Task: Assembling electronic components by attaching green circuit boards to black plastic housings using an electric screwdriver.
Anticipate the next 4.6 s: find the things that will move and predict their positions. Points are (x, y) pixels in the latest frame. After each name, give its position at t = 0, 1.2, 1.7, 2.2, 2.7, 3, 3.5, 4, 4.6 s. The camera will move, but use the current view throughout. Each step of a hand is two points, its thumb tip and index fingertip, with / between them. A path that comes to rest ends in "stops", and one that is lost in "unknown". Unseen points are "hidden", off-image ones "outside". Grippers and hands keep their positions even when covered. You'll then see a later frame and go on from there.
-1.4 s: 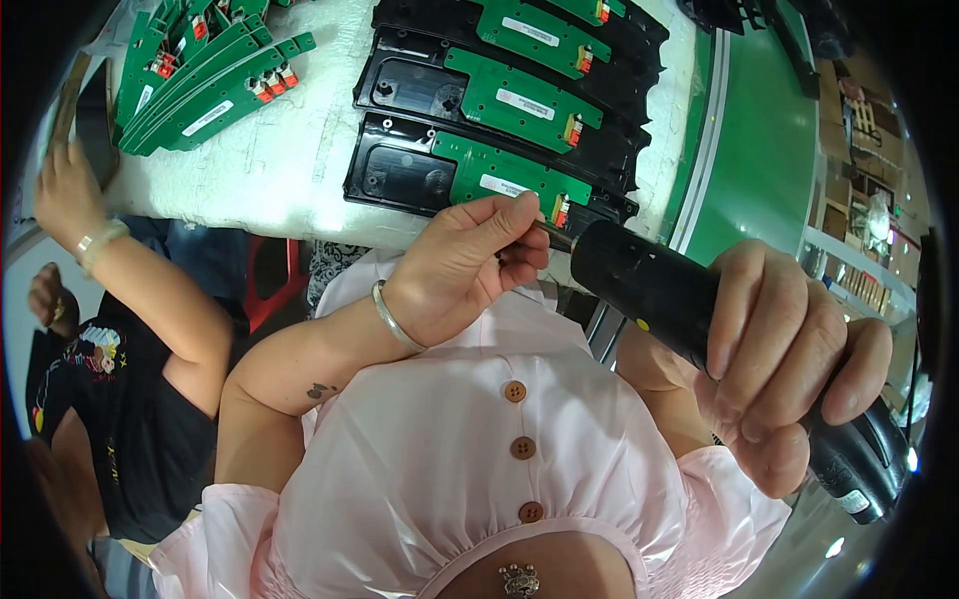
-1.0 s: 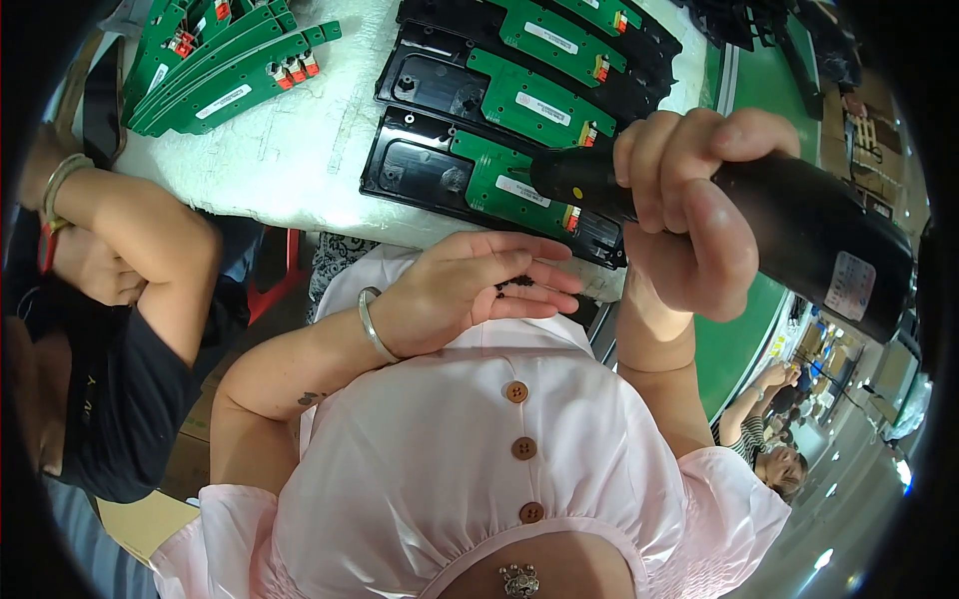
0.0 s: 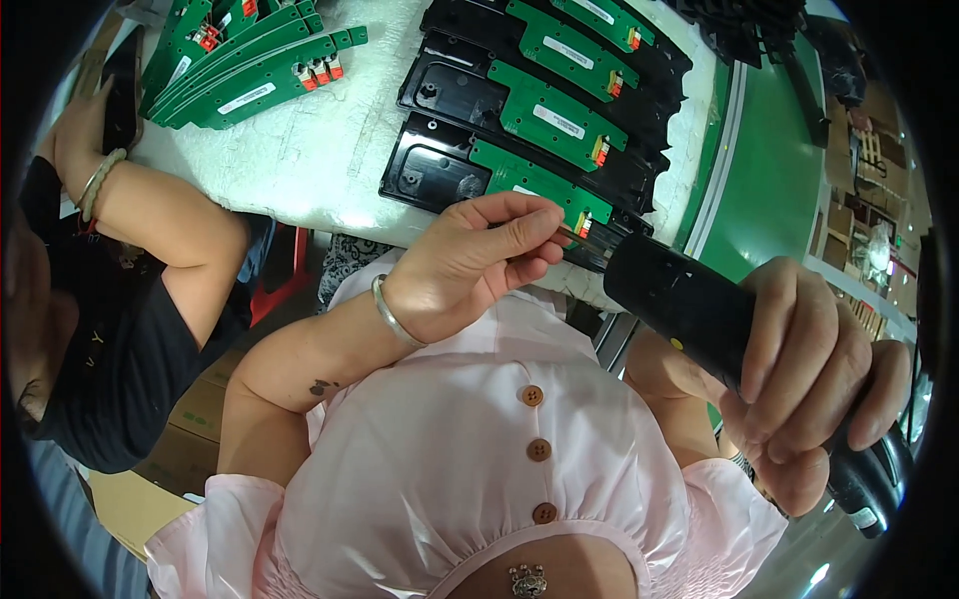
black electric screwdriver: (734, 341) (717, 153) (727, 299) (747, 332) (680, 147) (652, 106) (705, 245) (718, 319) (671, 312)
handful of small black screws: (512, 259) (488, 237) hidden hidden hidden hidden (492, 225) hidden hidden
left hand: (541, 207)/(556, 213) (540, 232)/(551, 232) (529, 173)/(549, 176) (524, 177)/(539, 196) (545, 252)/(574, 255) (555, 229)/(574, 236) (538, 218)/(558, 211) (525, 203)/(547, 212) (525, 231)/(556, 237)
right hand: (809, 488)/(865, 431) (678, 124)/(685, 81) (854, 440)/(900, 381) (809, 446)/(868, 373) (667, 123)/(660, 17) (584, 104)/(592, 25) (794, 333)/(883, 268) (795, 442)/(859, 386) (729, 403)/(808, 352)

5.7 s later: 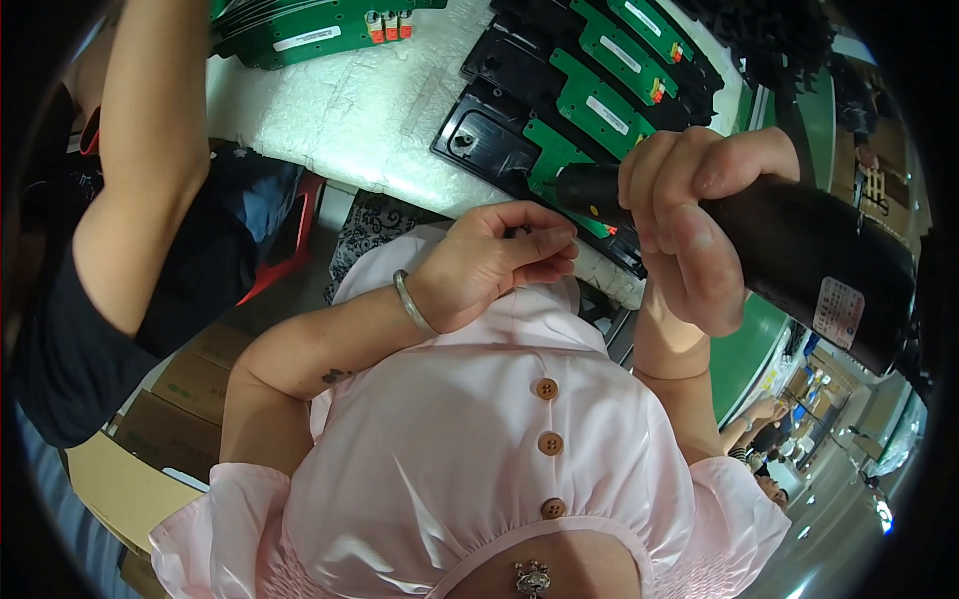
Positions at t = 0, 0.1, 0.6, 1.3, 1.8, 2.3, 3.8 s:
black electric screwdriver: (734, 228) (741, 233) (736, 163) (821, 361) (824, 392) (812, 410) (745, 290)
handful of small black screws: (517, 232) (515, 231) (474, 261) hidden hidden hidden hidden
left hand: (559, 231)/(571, 231) (558, 231)/(569, 232) (498, 210)/(539, 220) (489, 189)/(510, 183) (494, 185)/(500, 189) (541, 216)/(565, 224) (413, 220)/(420, 237)
right hand: (689, 211)/(715, 154) (713, 224)/(738, 149) (691, 160)/(702, 60) (768, 359)/(822, 324) (779, 404)/(833, 369) (762, 420)/(812, 387) (782, 310)/(814, 253)

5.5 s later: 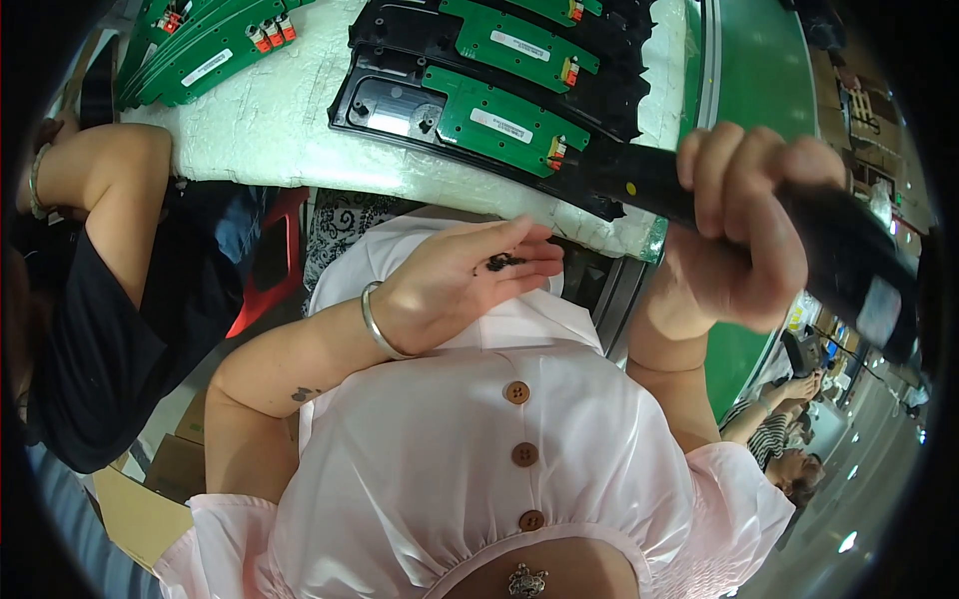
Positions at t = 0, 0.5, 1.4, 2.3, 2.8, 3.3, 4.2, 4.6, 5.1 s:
black electric screwdriver: (742, 207) (674, 167) (755, 295) (762, 127) (786, 96) (699, 52) (707, 51) (739, 43) (739, 43)
handful of small black screws: (502, 262) (495, 268) (529, 243) (502, 193) (435, 92) hidden hidden hidden hidden
black housing with green board: (479, 127) (479, 127) (479, 127) (479, 127) (479, 127) (479, 127) (498, 134) (530, 49) (517, 89)
black housing with green board: (502, 52) (502, 52) (502, 52) (502, 52) (502, 52) (502, 52) (502, 52) (504, 78) (507, 112)
black housing with green board: (517, 4) (517, 4) (517, 4) (517, 4) (517, 4) (517, 4) (517, 4) outside outside
left hand: (512, 201)/(553, 226) (546, 282)/(545, 295) (544, 190)/(566, 201) (517, 145)/(551, 164) (437, 31)/(475, 44) unknown
right hand: (775, 233)/(802, 172) (729, 171)/(732, 115) (821, 402)/(877, 355) (740, 109)/(753, 84) (794, 66)/(783, 45) (704, 44)/(697, 38) (687, 68)/(731, 43) (652, 28)/outside outside

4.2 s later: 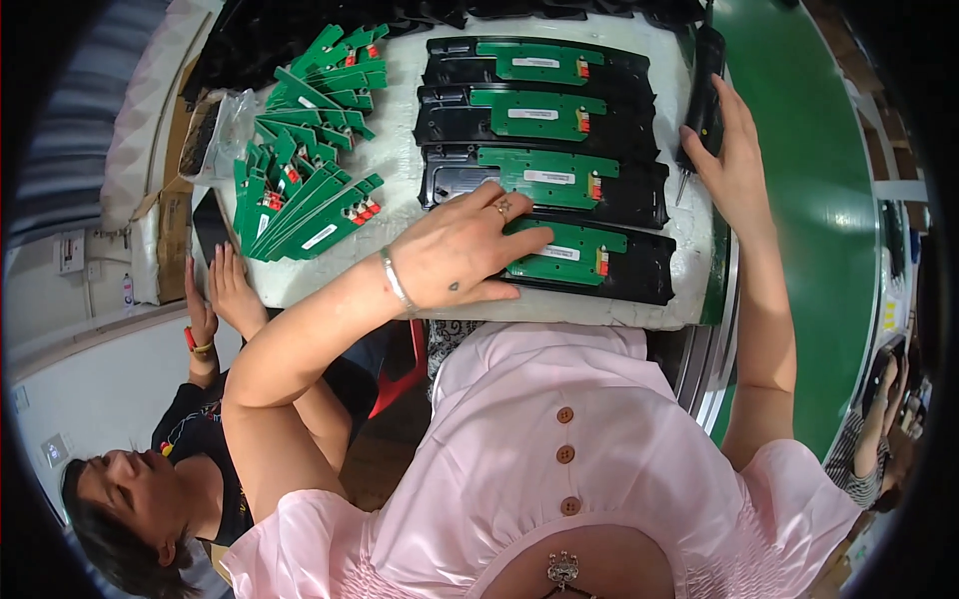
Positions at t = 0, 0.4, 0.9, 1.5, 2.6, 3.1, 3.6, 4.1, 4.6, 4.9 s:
black housing with green board: (547, 258) (556, 176) (555, 213) (502, 175) (815, 424) hidden hidden hidden hidden hidden
black housing with green board: (542, 180) (547, 204) (553, 234) hidden hidden hidden hidden hidden hidden hidden
black housing with green board: (535, 118) (543, 107) (541, 69) hidden hidden hidden hidden hidden hidden hidden
black housing with green board: (535, 64) (535, 64) (533, 37) hidden hidden hidden hidden hidden hidden hidden
black plastic housing: hidden hidden hidden hidden hidden hidden hidden (550, 252) (550, 264) (541, 275)
black plastic housing: hidden hidden hidden hidden hidden hidden hidden (518, 116) (560, 191) (555, 204)
left hand: (514, 293)/(543, 230) (543, 205)/(556, 130) (552, 251)/(583, 168) (470, 218)/(452, 99) unknown
right hand: (695, 126)/(723, 78) (644, 112)/(632, 82) (569, 62)/(568, 17) (580, 203)/(557, 112) (842, 383)/(858, 376) outside unknown

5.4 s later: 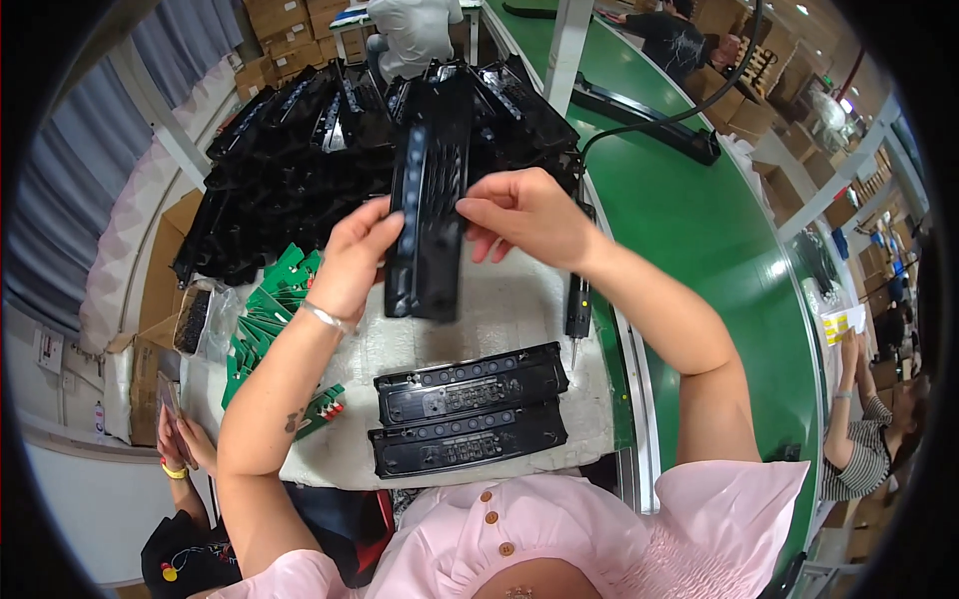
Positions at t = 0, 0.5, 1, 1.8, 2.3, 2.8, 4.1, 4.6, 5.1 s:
black plastic housing: (430, 198) (465, 340) stops
black plastic housing: hidden (458, 107) (398, 222) (449, 300) stops
stack of green circuit boards: hidden hidden (316, 408) (316, 408) (316, 408) (309, 405) (306, 406) (317, 401) (304, 361)
left hand: (403, 218)/(414, 208) (438, 320)/(451, 313) (365, 304)/(367, 295) (389, 305)/(393, 282) (408, 433)/(382, 396) (361, 454)/(361, 441) (305, 454)/(295, 444) (261, 422)/(291, 367) (312, 365)/(340, 325)
right hand: (464, 208)/(466, 220) (509, 99)/(498, 105) (402, 102)/(402, 89) (498, 260)/(494, 243) (539, 316)/(535, 283) (330, 401)/(301, 384) (318, 413)/(298, 404) (309, 413)/(304, 402) (372, 394)/(368, 361)

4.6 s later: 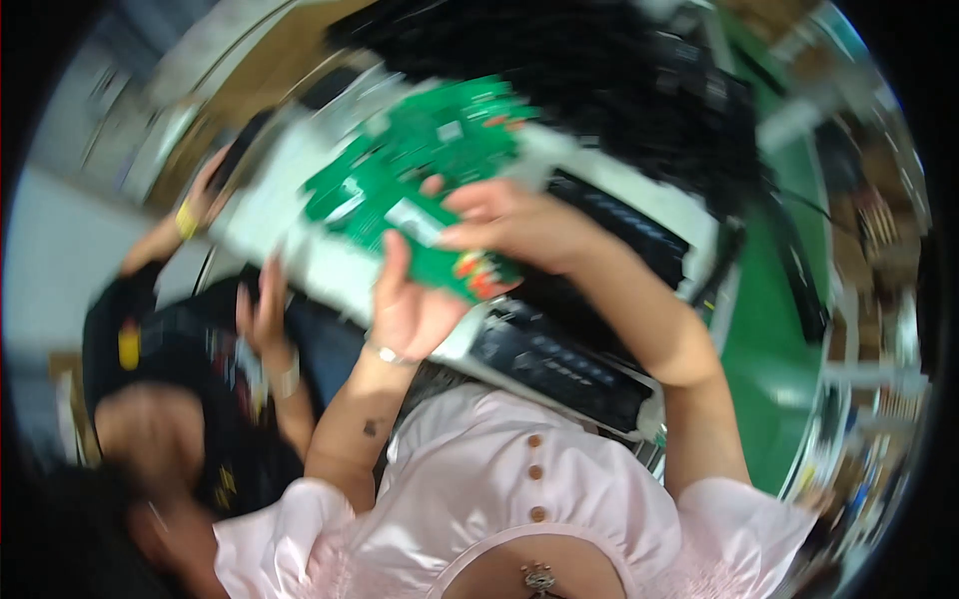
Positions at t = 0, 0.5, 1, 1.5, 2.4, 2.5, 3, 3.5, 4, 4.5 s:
stack of green circuit boards: (420, 240) (439, 192) (501, 214) (495, 220) (502, 248) (502, 247) (502, 240) (503, 233) (495, 233) (488, 233)
green circuit board: hidden hidden (656, 215) (622, 216) (547, 222) (546, 221) (556, 226) (612, 220) stops
left hand: (380, 227)/(444, 188) (497, 199)/(530, 180) (519, 178)/(557, 175) (513, 179)/(551, 181) (550, 238)/(556, 197) (550, 239)/(553, 198) (563, 254)/(561, 203) (546, 222)/(551, 194) (545, 221)/(551, 192) (536, 217)/(542, 191)
right hand: (448, 246)/(434, 233) (530, 265)/(544, 231) (678, 252)/(682, 225) (647, 254)/(648, 227) (595, 234)/(597, 222) (599, 228)/(599, 217) (583, 277)/(591, 241) (639, 251)/(638, 226) (647, 252)/(649, 232) (645, 251)/(643, 233)

